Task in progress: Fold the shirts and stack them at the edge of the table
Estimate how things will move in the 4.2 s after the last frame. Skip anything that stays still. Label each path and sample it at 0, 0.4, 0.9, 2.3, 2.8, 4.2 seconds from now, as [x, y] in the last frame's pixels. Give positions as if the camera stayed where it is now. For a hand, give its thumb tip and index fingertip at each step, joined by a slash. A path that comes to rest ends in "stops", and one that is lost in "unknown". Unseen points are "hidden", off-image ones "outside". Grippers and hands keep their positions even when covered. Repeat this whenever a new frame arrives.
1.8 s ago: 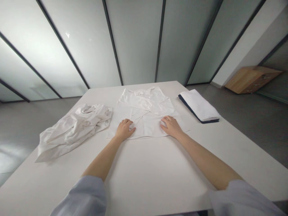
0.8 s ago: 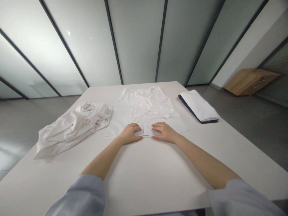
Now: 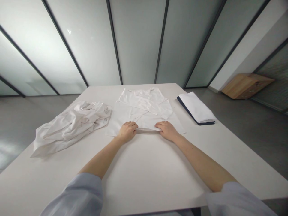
white shirt: [144, 111] [145, 111] [144, 110] [144, 116] [143, 114] [143, 120]
left hand: [134, 131]/[137, 130] [117, 130]/[123, 127] [105, 126]/[111, 123] [136, 122]/[129, 115] [143, 123]/[141, 117] [139, 117]/[136, 111]
right hand: [161, 130]/[154, 128] [175, 127]/[167, 125] [186, 126]/[178, 121] [157, 118]/[159, 113] [144, 121]/[145, 117] [148, 110]/[149, 106]

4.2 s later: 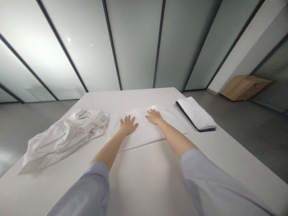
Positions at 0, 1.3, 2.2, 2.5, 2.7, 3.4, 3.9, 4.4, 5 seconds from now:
white shirt: [142, 126] [144, 128] [145, 130] [144, 130] [145, 131] [145, 128] [146, 96] [143, 121] [142, 125]
left hand: [137, 124]/[134, 117] [132, 127]/[127, 127] [130, 119]/[127, 114] [128, 119]/[125, 112] [129, 124]/[130, 117] [128, 122]/[128, 120] [125, 89]/[125, 85] [124, 134]/[128, 128] [130, 128]/[129, 123]
right hand: [147, 116]/[148, 112] [155, 123]/[153, 123] [161, 119]/[160, 118] [161, 120]/[161, 114] [161, 124]/[159, 116] [164, 120]/[159, 118] [168, 87]/[166, 83] [163, 131]/[157, 127] [160, 131]/[157, 129]

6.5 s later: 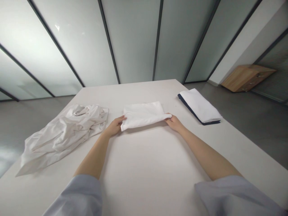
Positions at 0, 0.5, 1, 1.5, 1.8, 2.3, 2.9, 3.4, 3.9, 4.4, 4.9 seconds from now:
left hand: [127, 126]/[128, 119] [130, 129]/[132, 120] [129, 126]/[131, 121] [127, 118]/[125, 119] [126, 118]/[124, 118] [125, 119]/[124, 118] [132, 125]/[130, 114] [128, 123]/[125, 113] [123, 121]/[120, 114] stops
right hand: [164, 119]/[162, 119] [164, 119]/[162, 119] [162, 123]/[160, 117] [162, 116]/[162, 119] [162, 116]/[163, 119] [161, 116]/[164, 120] [158, 120]/[157, 112] [158, 120]/[157, 117] [157, 122]/[159, 121] [156, 122]/[156, 119] [144, 122]/[147, 120]

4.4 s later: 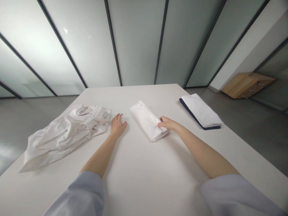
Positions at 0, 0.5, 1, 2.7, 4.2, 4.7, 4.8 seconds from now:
white shirt: [148, 121] [145, 122] [169, 120] [201, 107] [204, 109] stops
left hand: [125, 122]/[123, 115] [125, 122]/[123, 115] [125, 122]/[124, 117] [125, 122]/[124, 118] [125, 123]/[125, 120] stops
right hand: [157, 125]/[158, 122] [146, 125]/[149, 122] [174, 119]/[173, 116] [208, 106]/[211, 107] [158, 121]/[157, 119] stops

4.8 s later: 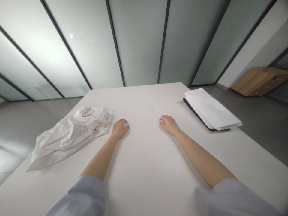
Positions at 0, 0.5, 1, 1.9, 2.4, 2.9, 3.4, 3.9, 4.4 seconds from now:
white shirt with buttons: [83, 123] [83, 123] [83, 123] [93, 110] [144, 110] [144, 112] [146, 113] [143, 112] [142, 111]
left hand: [127, 126]/[127, 122] [127, 125]/[128, 122] [127, 125]/[127, 121] [105, 100]/[105, 98] [148, 128]/[147, 118] [133, 119]/[133, 117] [136, 122]/[133, 115] [144, 124]/[139, 122] [135, 120]/[133, 119]
right hand: [161, 123]/[159, 120] [160, 122]/[159, 119] [160, 122]/[158, 119] [160, 122]/[158, 120] [168, 115]/[168, 109] [150, 128]/[154, 129] [160, 119]/[160, 115] [155, 123]/[153, 121] [156, 121]/[157, 123]

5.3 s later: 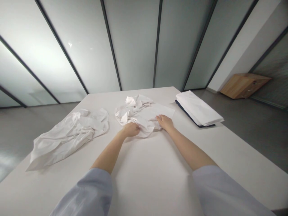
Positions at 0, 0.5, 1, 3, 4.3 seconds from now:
white shirt with buttons: [142, 115] [139, 121] [143, 121] [145, 126] [143, 128]
left hand: [137, 130]/[138, 132] [135, 123]/[133, 122] [130, 120]/[129, 119] [118, 117]/[121, 121] [132, 110]/[133, 111]
right hand: [157, 116]/[157, 118] [154, 119]/[151, 119] [153, 123]/[155, 119] [170, 114]/[165, 114] [147, 114]/[144, 109]

